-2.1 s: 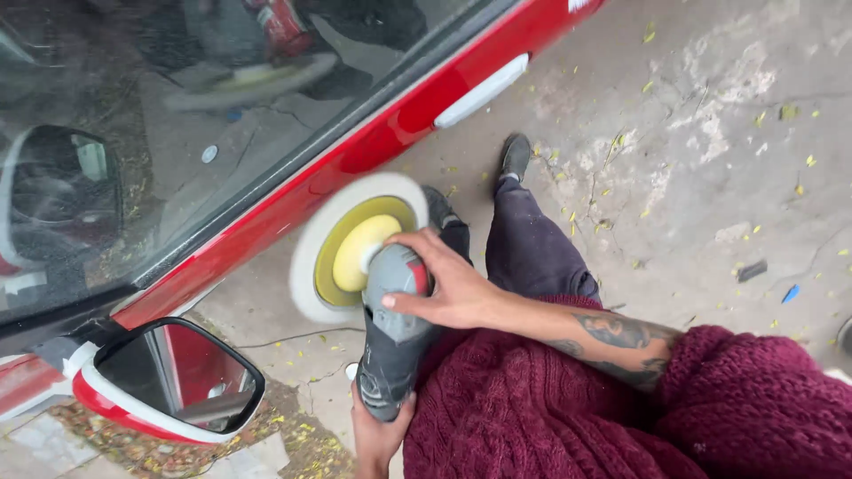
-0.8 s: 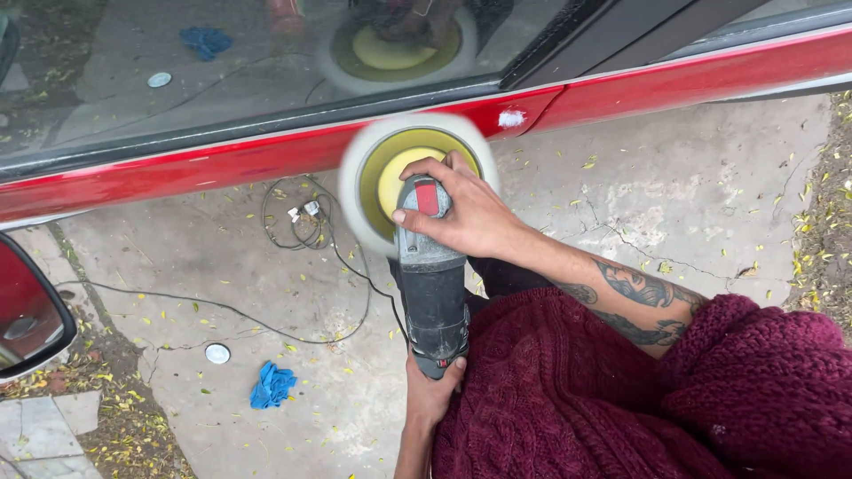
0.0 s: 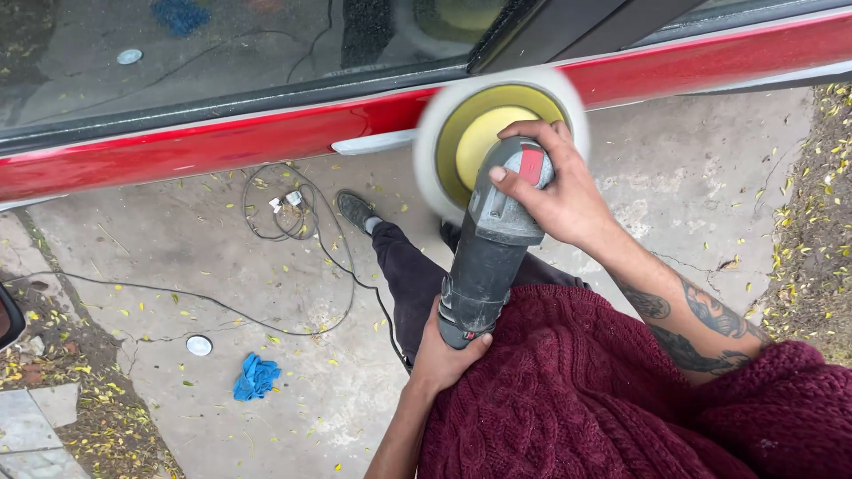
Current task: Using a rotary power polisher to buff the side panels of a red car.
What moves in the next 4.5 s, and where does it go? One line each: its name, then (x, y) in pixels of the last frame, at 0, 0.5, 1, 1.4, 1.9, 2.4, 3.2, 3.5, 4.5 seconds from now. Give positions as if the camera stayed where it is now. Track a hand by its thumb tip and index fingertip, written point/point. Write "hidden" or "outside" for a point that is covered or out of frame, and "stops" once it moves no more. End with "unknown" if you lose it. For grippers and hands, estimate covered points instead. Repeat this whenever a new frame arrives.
rotary power polisher with yellow and white pad: (503, 200) (366, 220) (226, 236) (234, 233) (370, 215) (470, 206) (255, 238) (313, 230) (222, 239)
left hand: (488, 336)/(464, 298) (423, 346)/(397, 312) (336, 342)/(324, 328) (341, 341)/(336, 332) (427, 341)/(408, 313) (475, 340)/(455, 305) (344, 333)/(320, 315) (370, 333)/(345, 306) (309, 324)/(281, 306)
right hand: (493, 179)/(503, 138) (323, 217)/(325, 168) (161, 247)/(160, 198) (170, 248)/(171, 200) (325, 216)/(328, 169) (455, 195)/(460, 156) (205, 250)/(193, 208) (288, 240)/(280, 197) (184, 260)/(167, 219)

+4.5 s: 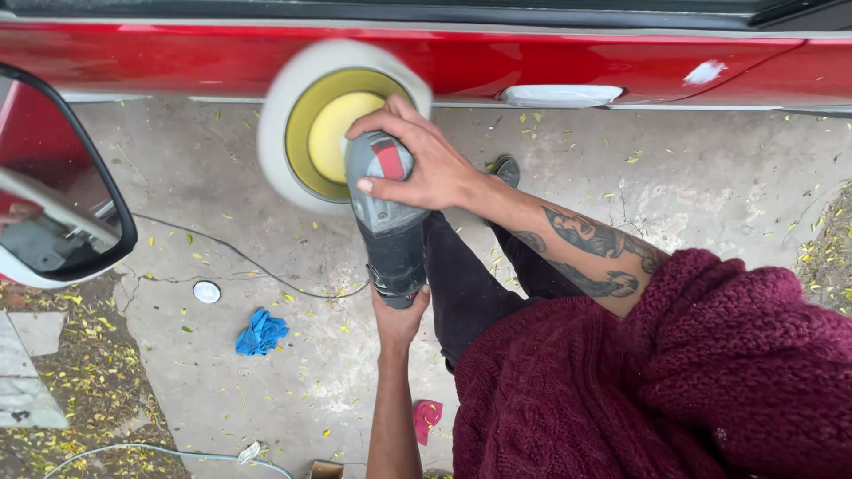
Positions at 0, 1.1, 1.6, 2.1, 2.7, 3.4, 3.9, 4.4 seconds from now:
rotary power polisher with yellow and white pad: (373, 173) (328, 180) (394, 176) (340, 173) (373, 174) (276, 169) (363, 170) (338, 161)
left hand: (426, 285)/(390, 260) (336, 270)/(299, 240) (352, 249)/(326, 210) (314, 249)/(284, 208) (332, 253)/(306, 211) (312, 275)/(284, 245) (359, 276)/(338, 235) (341, 269)/(319, 231)
right hand: (366, 187)/(355, 135) (344, 195)/(335, 143) (412, 183)/(414, 144) (361, 183)/(366, 140) (384, 172)/(390, 140) (246, 170)/(246, 128) (355, 167)/(364, 131) (324, 162)/(334, 122)

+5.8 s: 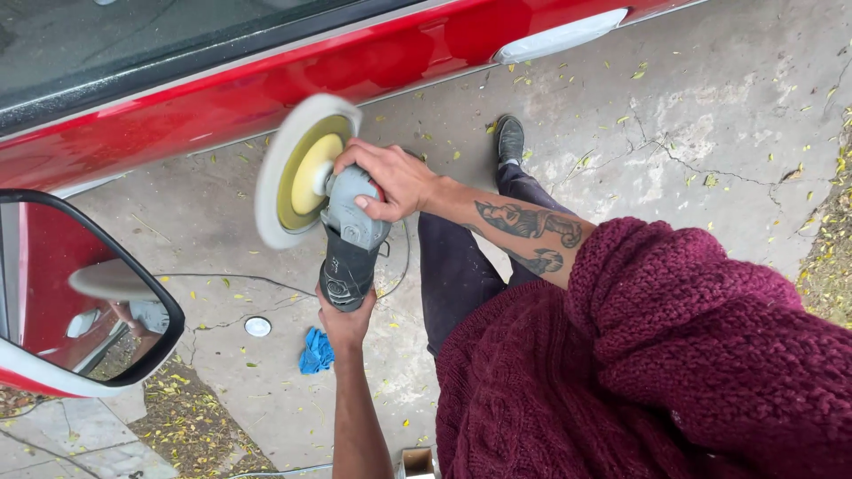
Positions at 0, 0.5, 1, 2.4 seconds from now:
rotary power polisher with yellow and white pad: (341, 206) (432, 166) (359, 200) (620, 123)
left hand: (374, 287)/(328, 269) (398, 254)/(363, 217) (387, 284)/(341, 269) (709, 200)/(657, 180)
right hand: (361, 197)/(345, 164) (468, 156)/(461, 126) (386, 192)/(369, 164) (605, 135)/(600, 131)

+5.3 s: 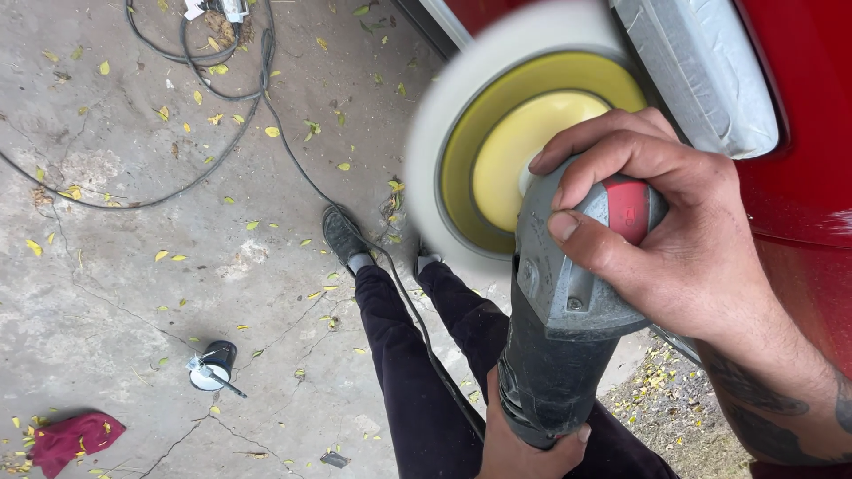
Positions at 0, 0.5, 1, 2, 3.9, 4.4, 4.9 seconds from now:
rotary power polisher with yellow and white pad: (566, 233) (583, 274) (579, 287) (498, 170) (639, 308) (667, 344) (707, 366)
right hand: (569, 227)/(571, 214) (584, 265)/(588, 251) (577, 275)/(582, 262) (491, 195)/(496, 183) (596, 317)/(605, 272) (627, 324)/(641, 269) (669, 348)/(701, 286)

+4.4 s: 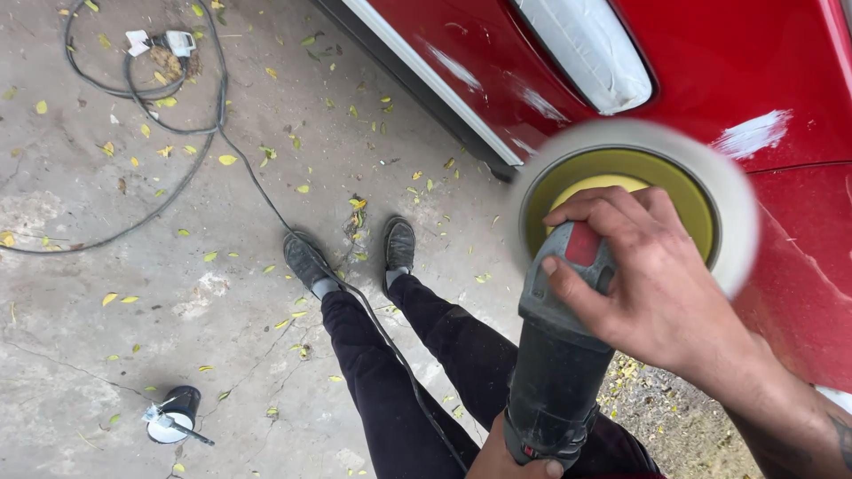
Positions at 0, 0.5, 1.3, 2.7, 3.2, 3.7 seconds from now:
rotary power polisher with yellow and white pad: (586, 286) (620, 302) (618, 322) (759, 280) (718, 275) (690, 276)
right hand: (552, 274)/(557, 228) (580, 281)/(598, 228) (596, 318)/(611, 271) (763, 322)/(793, 314) (717, 306)/(744, 300) (680, 301)/(697, 287)

